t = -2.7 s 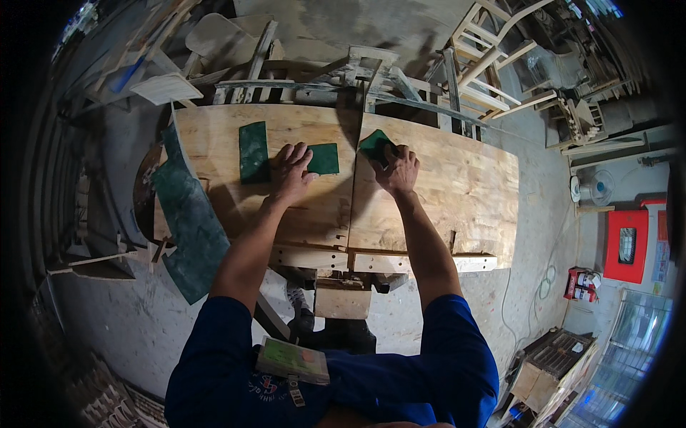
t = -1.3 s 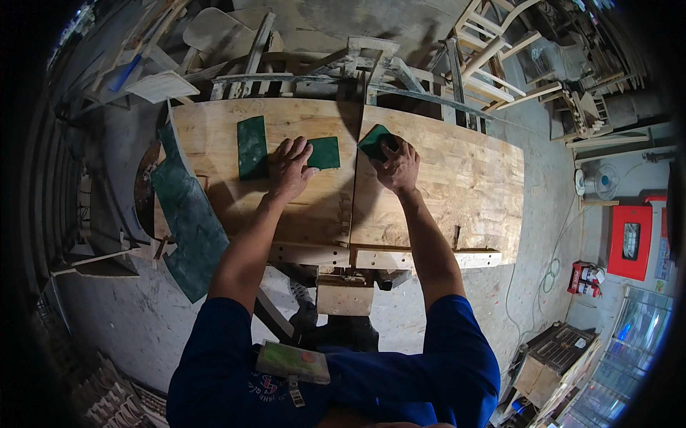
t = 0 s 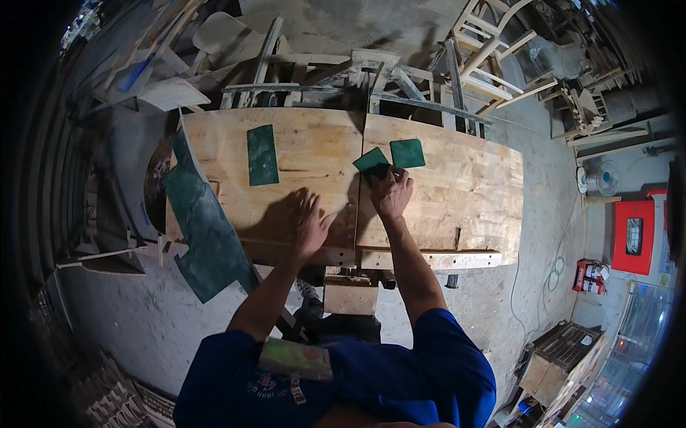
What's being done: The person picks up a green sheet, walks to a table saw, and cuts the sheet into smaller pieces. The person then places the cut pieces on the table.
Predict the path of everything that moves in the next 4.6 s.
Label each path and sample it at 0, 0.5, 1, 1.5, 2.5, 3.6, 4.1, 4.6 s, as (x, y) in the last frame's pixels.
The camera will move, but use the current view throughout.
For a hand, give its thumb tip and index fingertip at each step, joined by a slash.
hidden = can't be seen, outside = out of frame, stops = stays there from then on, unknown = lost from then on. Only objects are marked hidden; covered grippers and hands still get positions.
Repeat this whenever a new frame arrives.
small green square piece: (407, 153) (407, 153) (407, 153) (407, 153) (407, 153) (407, 153) (420, 148) (434, 199)
small green square piece: (372, 164) (378, 146) (380, 144) (381, 145) (379, 160) (397, 176) (418, 152) (438, 200)
green rectangular strip: (263, 155) (263, 155) (263, 155) (263, 155) (263, 155) (263, 155) (260, 153) (250, 163)
left hand: (332, 214)/(321, 191) (321, 228)/(312, 207) (321, 227)/(313, 205) (322, 228)/(314, 208) (326, 231)/(316, 210) (327, 226)/(318, 211) (279, 170)/(245, 167) (259, 181)/(252, 183)
right hand: (373, 177)/(388, 164) (370, 158)/(389, 143) (370, 154)/(387, 143) (372, 157)/(387, 143) (390, 170)/(376, 157) (398, 185)/(405, 156) (418, 150)/(436, 147) (446, 195)/(445, 188)

